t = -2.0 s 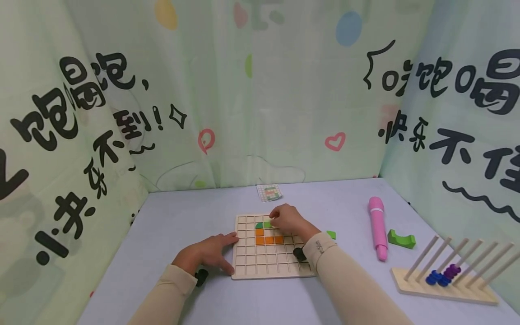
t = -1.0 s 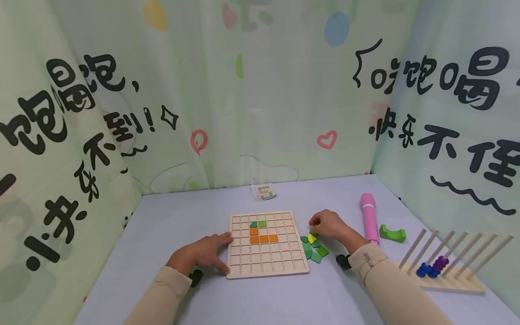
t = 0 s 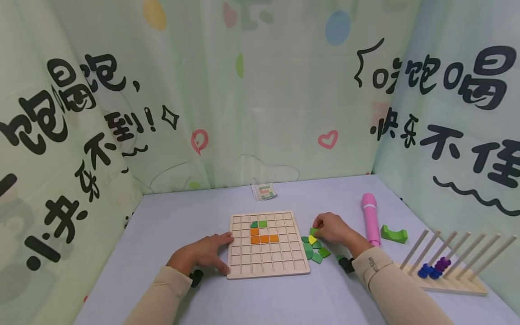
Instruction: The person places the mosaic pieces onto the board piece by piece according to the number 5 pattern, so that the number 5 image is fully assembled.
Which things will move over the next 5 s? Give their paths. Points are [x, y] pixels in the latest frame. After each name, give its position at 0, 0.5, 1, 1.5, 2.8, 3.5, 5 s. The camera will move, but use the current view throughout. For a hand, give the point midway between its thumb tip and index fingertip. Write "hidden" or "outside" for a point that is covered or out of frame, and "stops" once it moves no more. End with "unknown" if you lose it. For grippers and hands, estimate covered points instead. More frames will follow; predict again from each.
light green square tile: [314, 231] [299, 227] [279, 225] [271, 221] stops
right hand: [320, 229] [306, 226] [287, 222] [280, 217] [302, 222] [329, 228] [322, 226]

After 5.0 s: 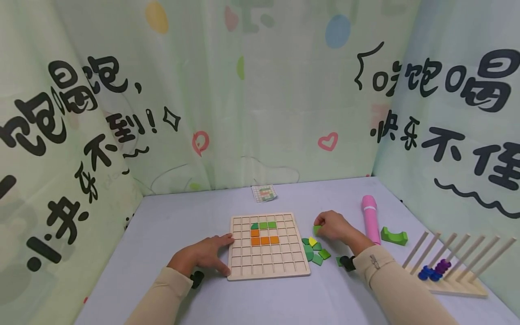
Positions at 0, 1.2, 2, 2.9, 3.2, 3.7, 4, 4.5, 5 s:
light green square tile: [317, 229] [279, 222] stops
yellow quarter-circle tile: [313, 242] [313, 242] [313, 242] [313, 242] [313, 242] [313, 242] [314, 241] [307, 241] [301, 240]
right hand: [323, 228] [286, 218] [287, 218] [312, 233] [315, 237] [317, 240] [318, 241] [319, 239] [305, 233]

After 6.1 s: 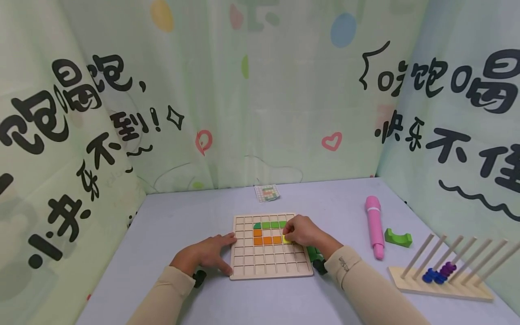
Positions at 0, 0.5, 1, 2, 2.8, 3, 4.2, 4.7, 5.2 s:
green square tile: [311, 250] [311, 250] [311, 250] [311, 250] [313, 245] [305, 246] [287, 248] stops
right hand: [292, 235] [292, 236] [303, 233] [326, 248] [321, 242] [313, 243] [296, 244] [309, 241] [318, 247]

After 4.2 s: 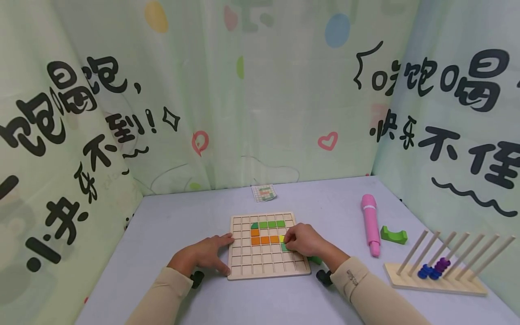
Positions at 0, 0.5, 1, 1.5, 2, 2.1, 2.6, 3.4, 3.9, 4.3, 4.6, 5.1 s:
green square tile: [312, 248] [312, 248] [312, 248] [308, 250] [308, 248] [308, 248] [307, 245] [286, 255] stops
right hand: [293, 243] [306, 239] [315, 245] [314, 247] [315, 247] [315, 247] [314, 243] [296, 251] [295, 253] [299, 245] [310, 235] [311, 237]

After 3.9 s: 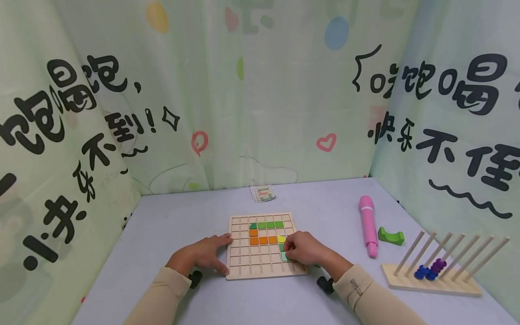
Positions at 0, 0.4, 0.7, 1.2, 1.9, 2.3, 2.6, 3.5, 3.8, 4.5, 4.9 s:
dark green quarter-circle tile: [302, 240] [302, 240] [302, 240] [303, 240] [304, 242] [305, 242] [302, 246] [286, 266] stops
right hand: [294, 253] [297, 245] [309, 235] [309, 237] [310, 240] [312, 240] [309, 244] [295, 262] [295, 262] [303, 251] [317, 256]

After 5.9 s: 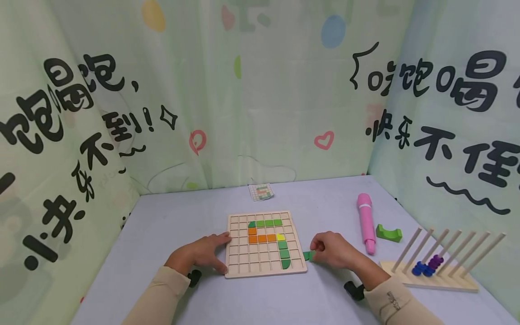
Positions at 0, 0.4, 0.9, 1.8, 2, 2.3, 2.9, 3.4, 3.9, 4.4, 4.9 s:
green square tile: [312, 255] [295, 254] [276, 263] [275, 265] [276, 266] [276, 266] [276, 266] [276, 266] [276, 266] [276, 266] hidden
green square tile: [338, 258] [338, 258] [338, 258] [338, 258] [338, 258] [338, 258] [339, 258] [337, 259] [314, 260] [281, 261] [265, 265]
right hand: [319, 253] [302, 252] [284, 258] [282, 260] [287, 258] [307, 255] [343, 255] [345, 255] [321, 258] [291, 259] [274, 262]

